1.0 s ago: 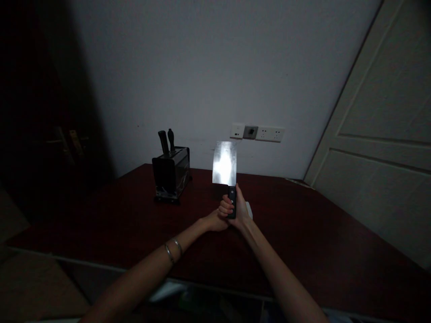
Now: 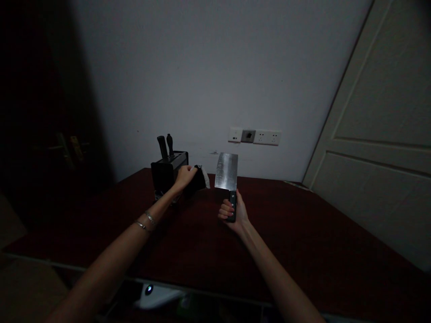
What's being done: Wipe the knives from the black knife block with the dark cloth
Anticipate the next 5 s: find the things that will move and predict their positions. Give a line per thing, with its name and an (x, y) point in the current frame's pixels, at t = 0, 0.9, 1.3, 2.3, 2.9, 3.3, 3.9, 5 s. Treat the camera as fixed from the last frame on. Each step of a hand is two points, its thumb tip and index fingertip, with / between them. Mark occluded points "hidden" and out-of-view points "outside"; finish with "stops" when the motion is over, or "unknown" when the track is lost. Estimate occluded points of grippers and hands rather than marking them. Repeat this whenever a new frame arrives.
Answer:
dark and grey cloth: (198, 180) (200, 159) (208, 145) (229, 172) (230, 173) (230, 167) stops
left hand: (196, 169)/(195, 175) (199, 156)/(209, 155) (205, 140)/(206, 139) (226, 181)/(235, 168) (230, 186)/(239, 171) (232, 178)/(238, 163) (237, 180)/(243, 164) (236, 180)/(241, 164)

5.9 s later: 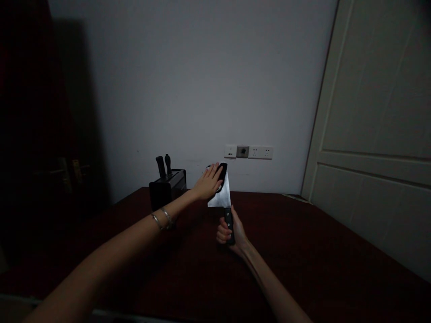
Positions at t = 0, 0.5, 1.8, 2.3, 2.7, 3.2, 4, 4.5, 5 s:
steel cleaver with black handle: (221, 196) (219, 196) (221, 189) (222, 189) (218, 196) (219, 192) (232, 190) (224, 193) (225, 195)
dark and grey cloth: (220, 176) (219, 175) (229, 183) (229, 179) (224, 166) (221, 163) (226, 182) (226, 179) (224, 174)
left hand: (222, 182)/(223, 168) (221, 181)/(223, 167) (238, 197)/(244, 181) (233, 191)/(237, 175) (228, 174)/(230, 160) (222, 171)/(225, 157) (224, 193)/(229, 177) (230, 189)/(233, 174) (230, 183)/(230, 168)
right hand: (231, 206)/(229, 228) (230, 207)/(228, 229) (232, 206)/(228, 227) (234, 205)/(228, 226) (231, 206)/(227, 228) (232, 204)/(228, 226) (240, 203)/(236, 223) (235, 204)/(232, 226) (235, 204)/(231, 226)

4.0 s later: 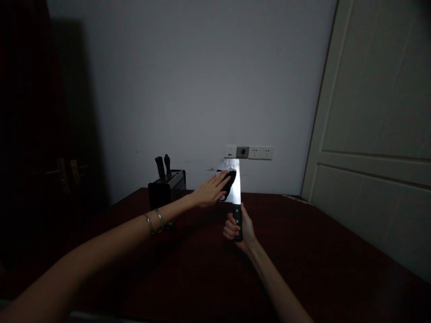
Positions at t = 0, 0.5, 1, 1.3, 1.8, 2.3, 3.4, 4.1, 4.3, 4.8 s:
steel cleaver with black handle: (233, 190) (225, 193) (226, 195) (226, 191) (228, 188) (223, 195) (225, 191) (234, 189) (233, 188) (227, 187)
dark and grey cloth: (228, 182) (227, 179) (225, 174) (229, 181) (233, 187) (221, 170) (228, 181) (230, 185) stops
left hand: (225, 194)/(230, 178) (231, 190)/(234, 174) (231, 184)/(231, 168) (232, 193)/(236, 176) (234, 201)/(240, 184) (226, 179)/(225, 164) (234, 194)/(232, 176) (231, 197)/(233, 180) (230, 201)/(234, 184) (234, 202)/(238, 183)

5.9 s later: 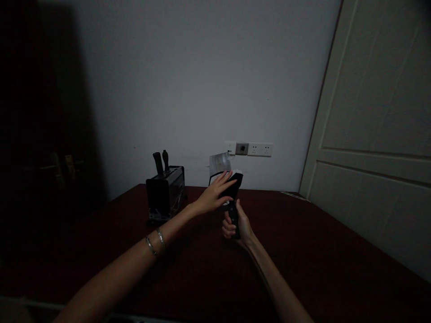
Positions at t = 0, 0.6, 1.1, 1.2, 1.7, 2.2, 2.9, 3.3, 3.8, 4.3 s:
steel cleaver with black handle: (224, 182) (225, 189) (230, 180) (230, 180) (228, 182) (222, 182) (225, 183) (233, 183) (235, 181) hidden
dark and grey cloth: (231, 183) (211, 165) (228, 179) (230, 184) (229, 188) (231, 189) (229, 190) (234, 189) (235, 188) (212, 182)
left hand: (232, 199)/(237, 180) (213, 165)/(210, 158) (225, 186)/(232, 180) (226, 196)/(235, 188) (224, 200)/(234, 193) (229, 200)/(240, 195) (225, 200)/(236, 194) (230, 199)/(240, 193) (232, 198)/(242, 193) (211, 189)/(217, 184)
right hand: (238, 200)/(232, 222) (228, 203)/(224, 211) (223, 209)/(230, 213) (224, 209)/(229, 213) (224, 209)/(227, 212) (225, 211)/(223, 212) (226, 210)/(225, 211) stops

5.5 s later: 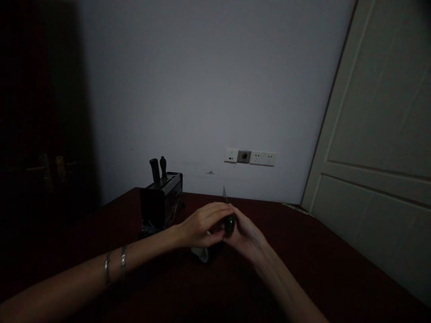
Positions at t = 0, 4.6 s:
steel cleaver with black handle: (227, 208) (165, 168)
left hand: (222, 230)/(237, 213) (163, 166)/(167, 160)

